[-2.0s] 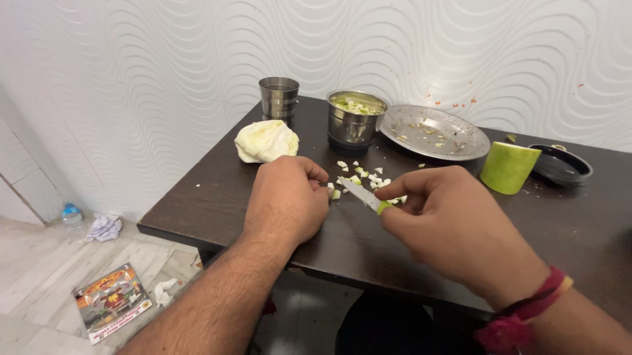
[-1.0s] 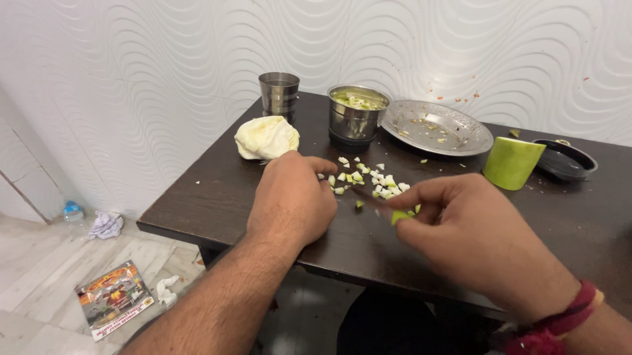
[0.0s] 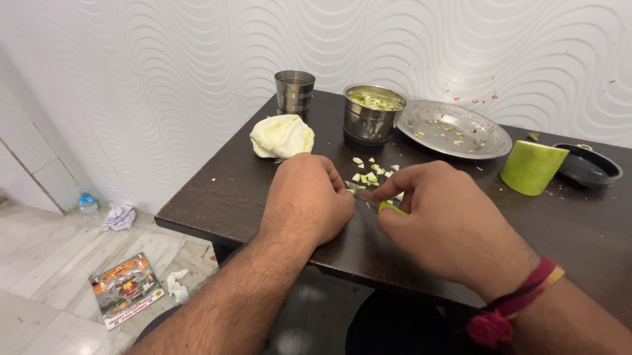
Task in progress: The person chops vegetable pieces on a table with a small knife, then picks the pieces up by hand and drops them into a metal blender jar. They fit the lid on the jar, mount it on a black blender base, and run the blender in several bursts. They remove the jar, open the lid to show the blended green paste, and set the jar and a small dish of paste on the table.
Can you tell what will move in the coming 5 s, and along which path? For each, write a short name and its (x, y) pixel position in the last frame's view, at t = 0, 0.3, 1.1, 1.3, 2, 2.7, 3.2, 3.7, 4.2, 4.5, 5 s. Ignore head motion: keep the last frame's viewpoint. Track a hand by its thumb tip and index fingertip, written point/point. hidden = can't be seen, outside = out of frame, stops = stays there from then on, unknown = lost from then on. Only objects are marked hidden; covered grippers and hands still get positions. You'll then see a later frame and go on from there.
small knife with green handle: (386, 207) (386, 202) (379, 216) (416, 216) (404, 209) (401, 196) (466, 187) (445, 211) (476, 196) (467, 202) (508, 195)
left hand: (342, 199)/(338, 202) (345, 194)/(343, 192) (345, 190)/(341, 197) (342, 186)/(342, 183) (348, 191)/(346, 193) (352, 191)/(352, 182) (352, 190)/(352, 165) (344, 193)/(350, 178) (378, 171)/(379, 171) (405, 184)/(401, 187) (395, 167)/(396, 166)
right hand: (388, 218)/(379, 205) (385, 211)/(377, 195) (372, 220)/(367, 203) (414, 226)/(396, 214) (398, 218)/(393, 206) (395, 205)/(396, 196) (467, 194)/(455, 181) (434, 217)/(436, 205) (475, 206)/(460, 190) (457, 210)/(452, 199) (515, 203)/(499, 192)

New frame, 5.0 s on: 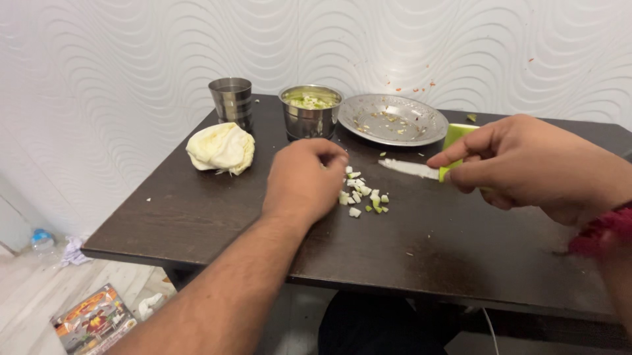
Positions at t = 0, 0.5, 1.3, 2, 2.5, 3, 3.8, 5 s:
small knife with green handle: (442, 175) (387, 207) (402, 181) (488, 173) stops
steel blender jar: (311, 112) (311, 112) (311, 112) (311, 112) (311, 112) (311, 112) (313, 117) (310, 128)
chopped green and white vegetable pieces: (361, 194) (361, 194) (361, 194) (323, 181) (307, 179) (342, 187) (330, 188) (334, 76)
left hand: (339, 161)/(341, 159) (260, 127)/(276, 135) (326, 179)/(327, 179) (277, 132)/(291, 142) (278, 129)/(299, 134) (306, 128)/(279, 86) (300, 120)/(295, 113) (324, 137)/(265, 86)
right hand: (452, 181)/(439, 172) (391, 207)/(396, 195) (414, 180)/(407, 171) (310, 217)/(345, 154) (290, 186)/(288, 181) (365, 201)/(366, 171) (330, 195)/(325, 187) (329, 68)/(330, 66)

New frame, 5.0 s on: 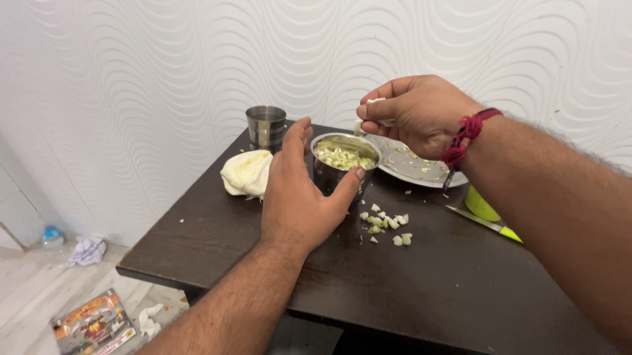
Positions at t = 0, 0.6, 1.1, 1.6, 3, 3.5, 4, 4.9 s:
chopped green and white vegetable pieces: (369, 115) (420, 167) (421, 201) (440, 199) (430, 198) (434, 207) (430, 213) (436, 206)
left hand: (356, 173)/(304, 120) (352, 165)/(326, 133) (420, 222)/(429, 185) (419, 201)/(414, 193) (383, 139)/(385, 126) (435, 182)/(439, 161) (428, 208)/(435, 198) (438, 188)/(442, 165)
right hand: (365, 108)/(366, 105) (410, 141)/(400, 147) (415, 201)/(404, 187) (427, 197)/(421, 191) (441, 197)/(418, 183) (445, 194)/(416, 180) (441, 201)/(408, 185) (453, 205)/(415, 173)

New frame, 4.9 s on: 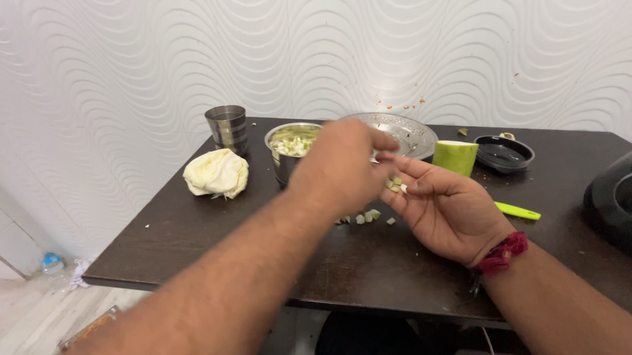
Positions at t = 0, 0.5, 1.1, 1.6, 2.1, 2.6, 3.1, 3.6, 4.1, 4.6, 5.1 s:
chopped green and white vegetable pieces: (396, 184) (398, 182) (396, 184) (400, 194) (374, 200) (349, 206) (373, 213) (368, 207) (356, 206) (322, 129) (362, 203)
left hand: (390, 166)/(392, 143) (376, 157)/(381, 147) (348, 119)/(356, 112) (390, 204)/(389, 193) (384, 190)/(385, 185) (311, 114)/(327, 97) (386, 224)/(363, 192) (379, 208)/(373, 164) (335, 205)/(335, 196) (366, 226)/(365, 202) (343, 215)/(339, 212)
right hand: (407, 181)/(371, 155) (414, 156)/(383, 160) (448, 136)/(378, 162) (502, 118)/(367, 156) (490, 120)/(369, 151) (423, 146)/(405, 152) (403, 172)/(395, 169) (379, 189)/(375, 180) (379, 199)/(376, 193) (341, 113)/(334, 112) (382, 169)/(387, 170)

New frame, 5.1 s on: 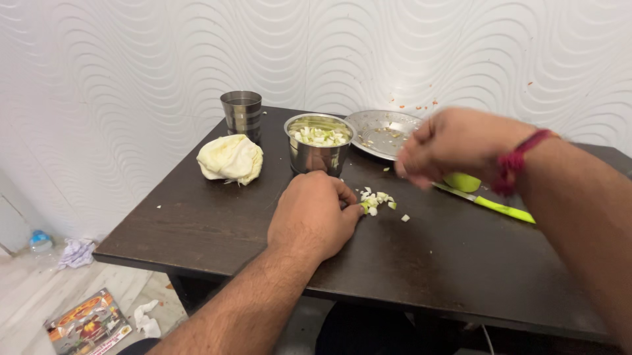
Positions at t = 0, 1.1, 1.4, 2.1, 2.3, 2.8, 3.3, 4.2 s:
chopped green and white vegetable pieces: (375, 201) (345, 125) (376, 203) (386, 187) (385, 138) (358, 206) stops
left hand: (357, 212)/(351, 208) (365, 217)/(361, 206) (356, 212)/(355, 209) (342, 169)/(344, 165) (319, 160)/(320, 152) (318, 162)/(318, 159) (322, 163)/(320, 162) (334, 178)/(327, 162)
right hand: (398, 168)/(402, 169) (364, 100)/(355, 108) (363, 109)/(355, 104) (389, 189)/(387, 188) (391, 139)/(385, 136) (338, 111)/(323, 94) (305, 148)/(321, 145) (347, 187)/(337, 173)

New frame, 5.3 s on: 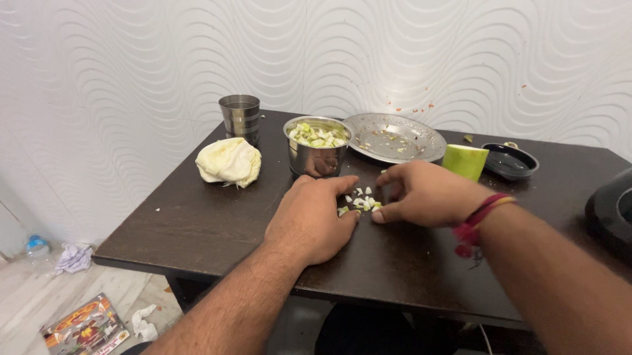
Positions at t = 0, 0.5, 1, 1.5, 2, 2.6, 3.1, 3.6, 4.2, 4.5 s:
chopped green and white vegetable pieces: (362, 202) (351, 201) (362, 200) (363, 210) (365, 206) (372, 144) (314, 130) (368, 213) (364, 211) (360, 206)
left hand: (353, 219)/(351, 181) (317, 187)/(331, 170) (326, 191)/(330, 182) (327, 193)/(333, 181) (330, 209)/(343, 170) (371, 226)/(367, 211) (349, 212)/(351, 214) (345, 203)/(351, 202) (339, 203)/(353, 181) (351, 213)/(358, 186)
right hand: (375, 219)/(381, 192) (335, 209)/(336, 194) (339, 207)/(338, 181) (365, 210)/(365, 187) (360, 226)/(358, 192) (383, 134)/(377, 134) (346, 109)/(326, 92) (376, 150)/(367, 146) (375, 236)/(371, 213) (354, 223)/(361, 209)

